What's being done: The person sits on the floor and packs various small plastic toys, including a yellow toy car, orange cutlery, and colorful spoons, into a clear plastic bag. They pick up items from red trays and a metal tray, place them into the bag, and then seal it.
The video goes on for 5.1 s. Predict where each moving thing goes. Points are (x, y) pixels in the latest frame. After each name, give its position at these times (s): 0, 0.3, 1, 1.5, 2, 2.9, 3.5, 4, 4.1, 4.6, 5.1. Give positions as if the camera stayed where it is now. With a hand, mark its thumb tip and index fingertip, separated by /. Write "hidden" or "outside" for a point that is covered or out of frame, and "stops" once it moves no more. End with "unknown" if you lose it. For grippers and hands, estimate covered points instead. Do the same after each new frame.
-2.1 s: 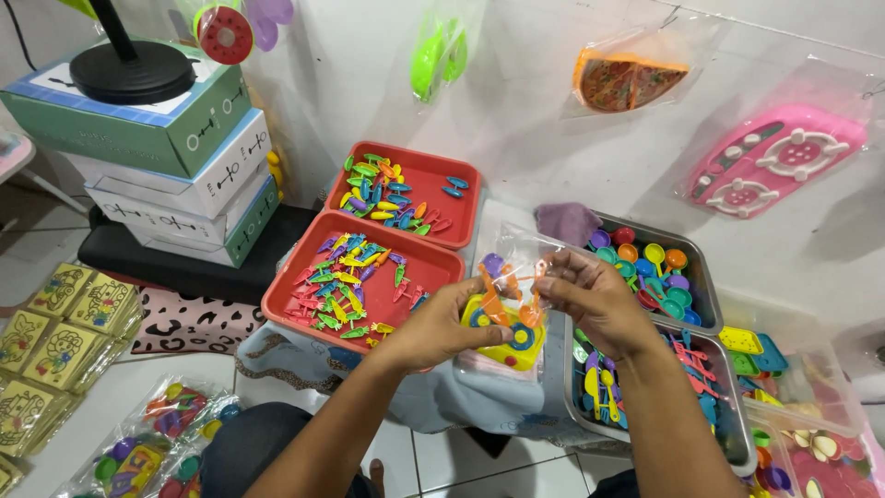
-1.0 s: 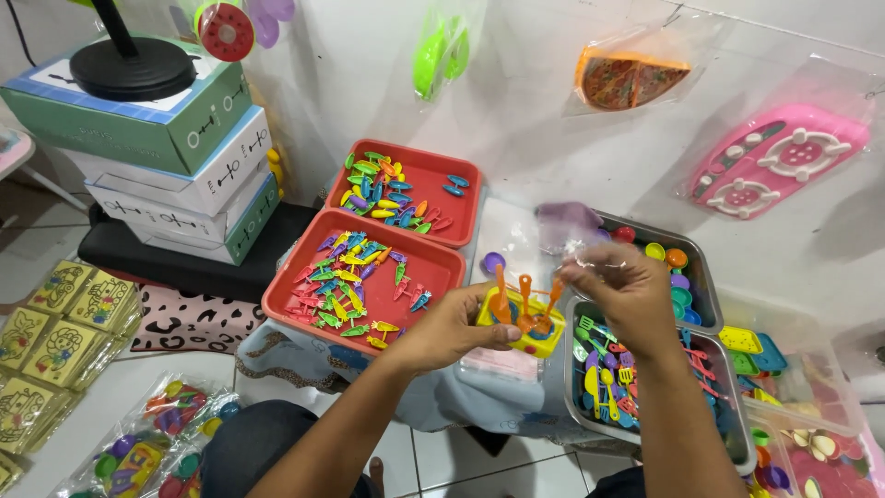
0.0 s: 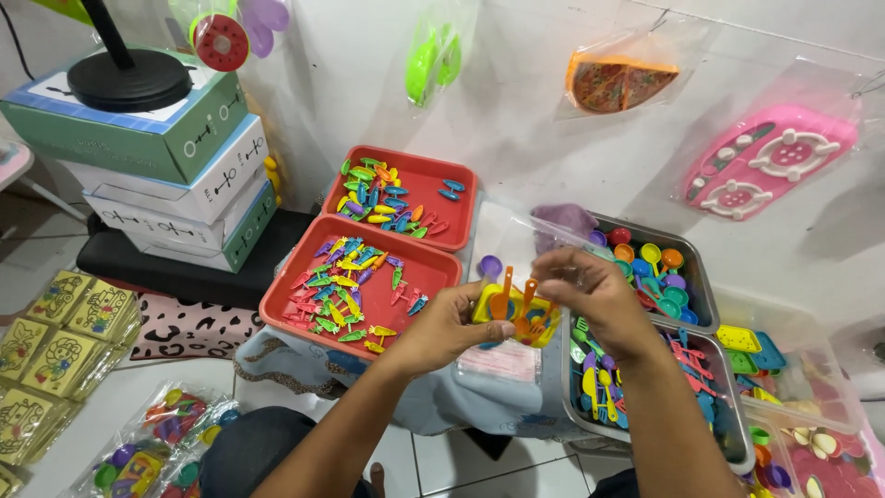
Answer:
clear plastic bag: (532, 284) (531, 282) (518, 312) (500, 316) (503, 322) (497, 322) (482, 317) (492, 330) (493, 329) stops
yellow toy stove: (517, 315) (520, 315) (520, 344) (493, 370) (492, 367) (483, 372) (465, 372) (470, 375) (470, 376) (472, 376) (467, 360)
orange toy cutlery: (516, 306) (518, 306) (516, 342) (492, 372) (492, 367) (483, 371) (465, 372) (470, 384) (471, 384) (472, 383) hidden
small yellow toy piece: hidden hidden hidden (541, 306) (541, 306) (551, 303) (591, 276) (533, 292) (523, 299) (531, 285) (517, 286)
left hand: (511, 336)/(513, 311) (509, 323)/(515, 301) (505, 319)/(509, 255) (477, 274)/(495, 257) (485, 280)/(506, 268) (492, 286)/(509, 275) (492, 290)/(492, 263) (522, 321)/(524, 289) (521, 322)/(521, 292) (522, 307)/(519, 276) (514, 292)/(508, 264)
right hand: (541, 290)/(539, 265) (535, 289)/(531, 278) (523, 321)/(513, 316) (522, 366)/(495, 331) (547, 308)/(542, 290) (561, 313)/(553, 290) (618, 282)/(625, 262) (562, 304)/(577, 285) (552, 308)/(564, 290) (550, 285)/(561, 272) (527, 326)/(535, 251)

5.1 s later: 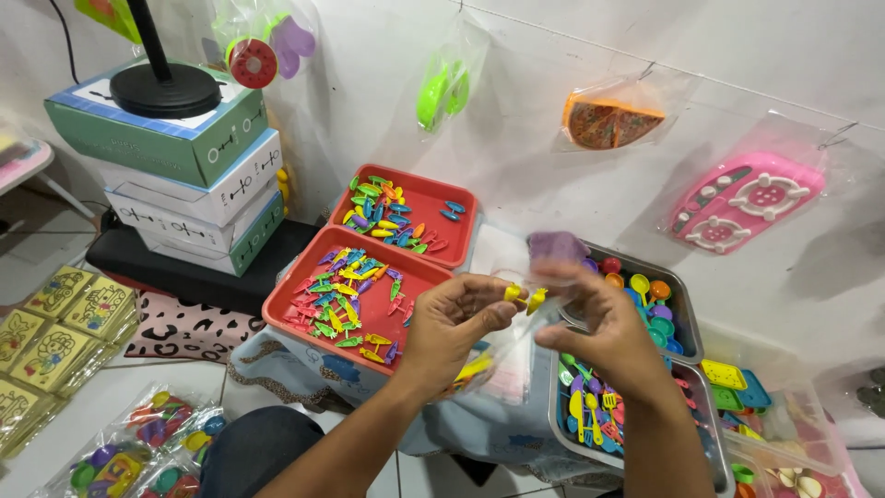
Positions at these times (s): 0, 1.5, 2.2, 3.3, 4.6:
clear plastic bag: (498, 338) (544, 281) (539, 309) (552, 292) (541, 291)
yellow toy stove: (470, 371) (493, 377) (499, 374) (510, 343) (510, 335)
orange toy cutlery: hidden (495, 376) (501, 370) (509, 340) (508, 334)
left hand: (517, 309)/(512, 282) (515, 349)/(522, 342) (507, 370)/(522, 336) (502, 378)/(516, 328) (501, 369)/(516, 315)
right hand: (528, 342)/(537, 273) (556, 290)/(550, 256) (527, 305)/(526, 289) (524, 318)/(531, 311) (538, 300)/(533, 292)

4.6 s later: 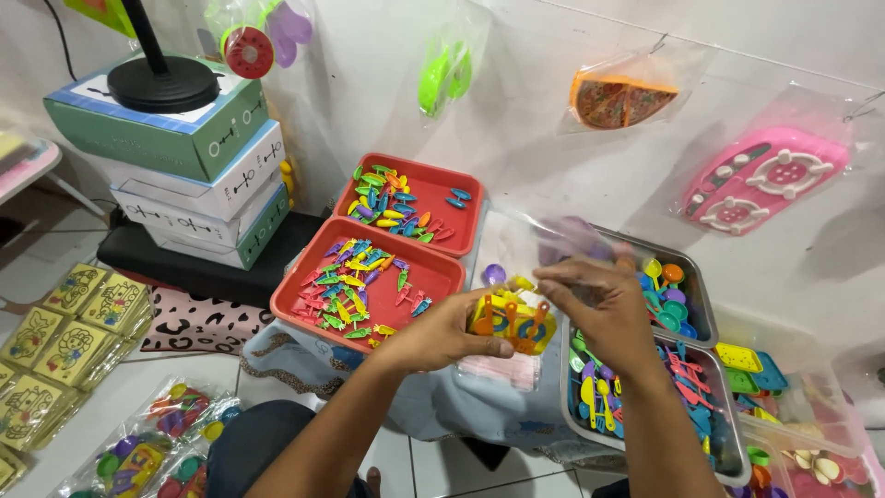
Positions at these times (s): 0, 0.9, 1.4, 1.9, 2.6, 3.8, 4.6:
clear plastic bag: (545, 277) (538, 270) (533, 277) (507, 314) (499, 305) (539, 299) (515, 305)
yellow toy stove: (513, 322) (515, 322) (514, 322) (495, 360) (485, 358) (527, 332) (496, 342)
orange toy cutlery: (512, 321) (515, 319) (511, 319) (494, 359) (485, 361) hidden hidden
small blue toy piece: hidden hidden hidden (486, 329) hidden (693, 263) (554, 288)
left hand: (504, 356)/(519, 302) (512, 349)/(521, 282) (510, 353)/(520, 289) (491, 289)/(503, 243) (499, 288)/(514, 274) (552, 289)/(558, 272) (528, 302)/(538, 282)
right hand: (542, 286)/(536, 277) (546, 288)/(556, 259) (528, 304)/(525, 285) (504, 330)/(494, 326) (480, 341)/(490, 332) (715, 277)/(735, 254) (574, 300)/(572, 280)

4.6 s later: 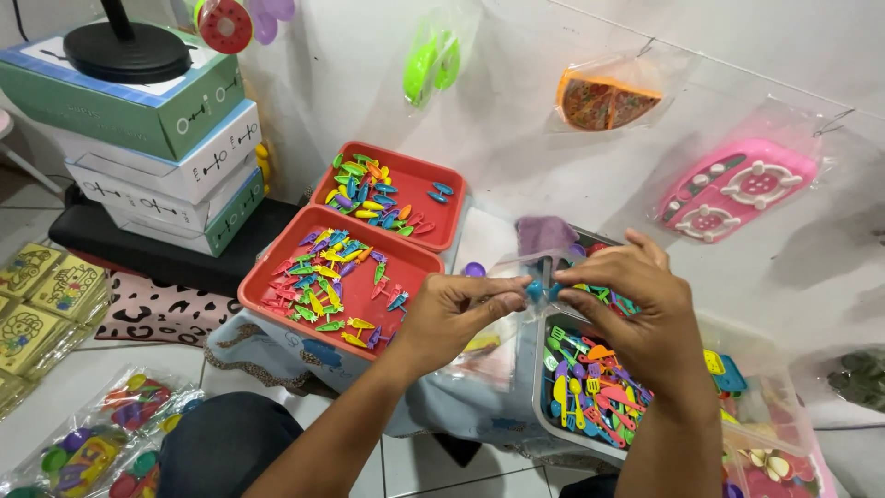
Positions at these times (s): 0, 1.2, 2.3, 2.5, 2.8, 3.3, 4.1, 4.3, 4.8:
clear plastic bag: (501, 307) (533, 260) (530, 280) (537, 268) (550, 273) (541, 267) (542, 264) stops
yellow toy stove: (480, 344) (491, 368) (503, 345) (505, 334) (509, 322) (512, 312) (509, 304) (505, 304) (518, 307)
orange toy cutlery: hidden (496, 363) (499, 342) (502, 333) (506, 322) (510, 312) (508, 304) (509, 305) (516, 308)
small blue toy piece: (542, 290) (541, 275) (515, 302) (516, 296) (505, 294) (525, 277) stops
left hand: (514, 304)/(525, 283) (510, 343)/(520, 308) (497, 354)/(502, 291) (501, 350)/(506, 284) (494, 343)/(504, 305) (498, 334)/(494, 283) (501, 323)/(498, 279) (499, 326)/(498, 285) (506, 329)/(509, 268)
right hand: (561, 303)/(561, 283) (581, 272)/(572, 225) (523, 316)/(522, 278) (519, 310)/(525, 284) (520, 298)/(527, 285) (524, 293)/(536, 258) (522, 281)/(537, 264) (512, 288)/(542, 268) (541, 282)/(541, 262)

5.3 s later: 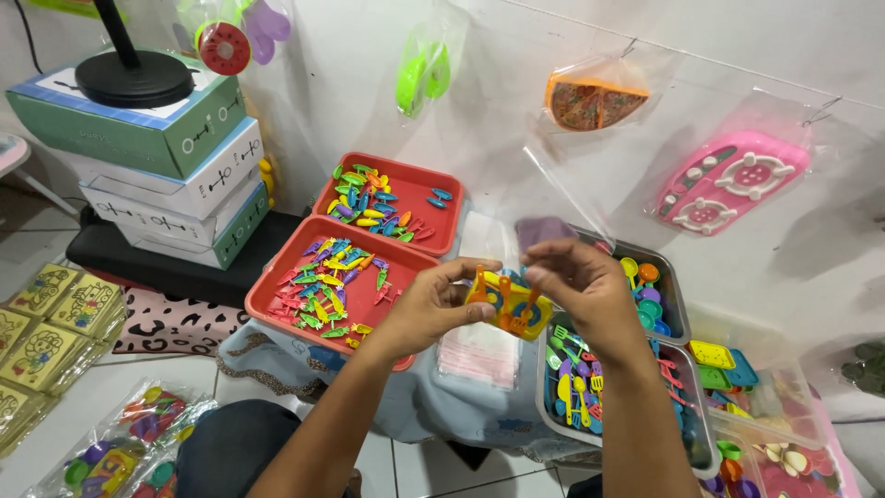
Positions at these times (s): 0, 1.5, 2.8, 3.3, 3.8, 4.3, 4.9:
clear plastic bag: (532, 242) (537, 251) (541, 265) (540, 253) (514, 289) (475, 316) (520, 297)
yellow toy stove: (510, 304) (512, 302) (513, 308) (515, 296) (511, 319) (463, 367) (502, 347)
orange toy cutlery: (506, 303) (506, 298) (511, 304) (516, 293) (508, 322) (463, 364) (502, 346)
left hand: (494, 317)/(498, 268) (489, 299)/(498, 250) (493, 296)/(501, 264) (495, 292)/(499, 261) (491, 292)/(489, 249) (459, 255)/(471, 243) (519, 248)/(528, 239)
right hand: (525, 273)/(526, 251) (541, 284)/(541, 250) (542, 280)/(542, 271) (533, 289)/(538, 254) (514, 331)/(501, 285) (496, 327)/(484, 304) (491, 310)/(495, 298)

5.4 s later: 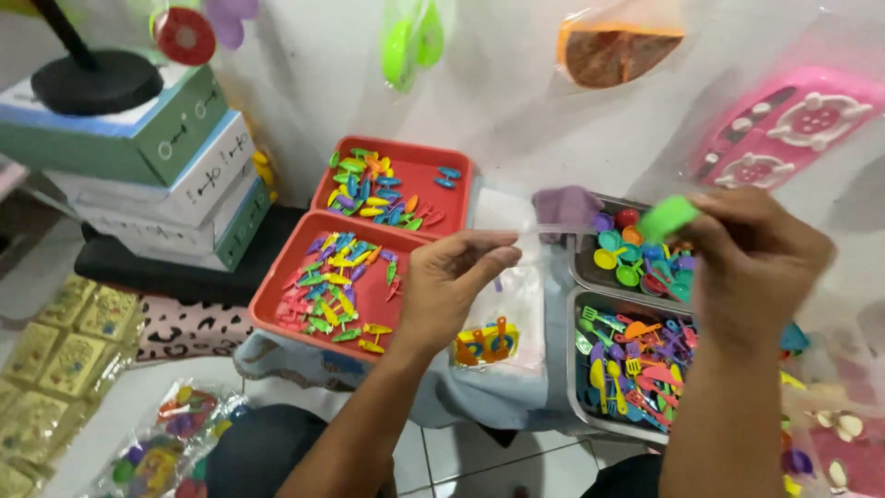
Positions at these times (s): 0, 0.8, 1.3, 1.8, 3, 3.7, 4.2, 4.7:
clear plastic bag: (498, 293) (474, 319) (479, 315) (480, 315) (452, 220) (455, 272) (474, 282) (488, 312)
yellow toy stove: (485, 344) (456, 358) (465, 359) (469, 360) (495, 296) (476, 317) (473, 324) (488, 341)
orange toy cutlery: (484, 343) (456, 356) (467, 359) (469, 363) (493, 290) (473, 320) (471, 328) hidden
green toy cup: (666, 219) (537, 255) (523, 262) (510, 274) (466, 257) (460, 276) (460, 287) (475, 307)
purple toy spoon: hidden hidden hidden hidden hidden hidden (536, 197) (703, 228)
left hand: (509, 257)/(513, 239) (495, 279)/(500, 255) (506, 293)/(508, 249) (492, 286)/(497, 248) (480, 270)/(478, 233) (483, 310)/(484, 268) (479, 318)/(482, 285) (488, 337)/(499, 310)
right hand: (691, 223)/(708, 205) (542, 275)/(547, 247) (528, 278)/(531, 264) (519, 302)/(599, 182) (549, 245)/(559, 188) (504, 293)/(495, 285) (565, 227)/(564, 221) (773, 259)/(806, 252)

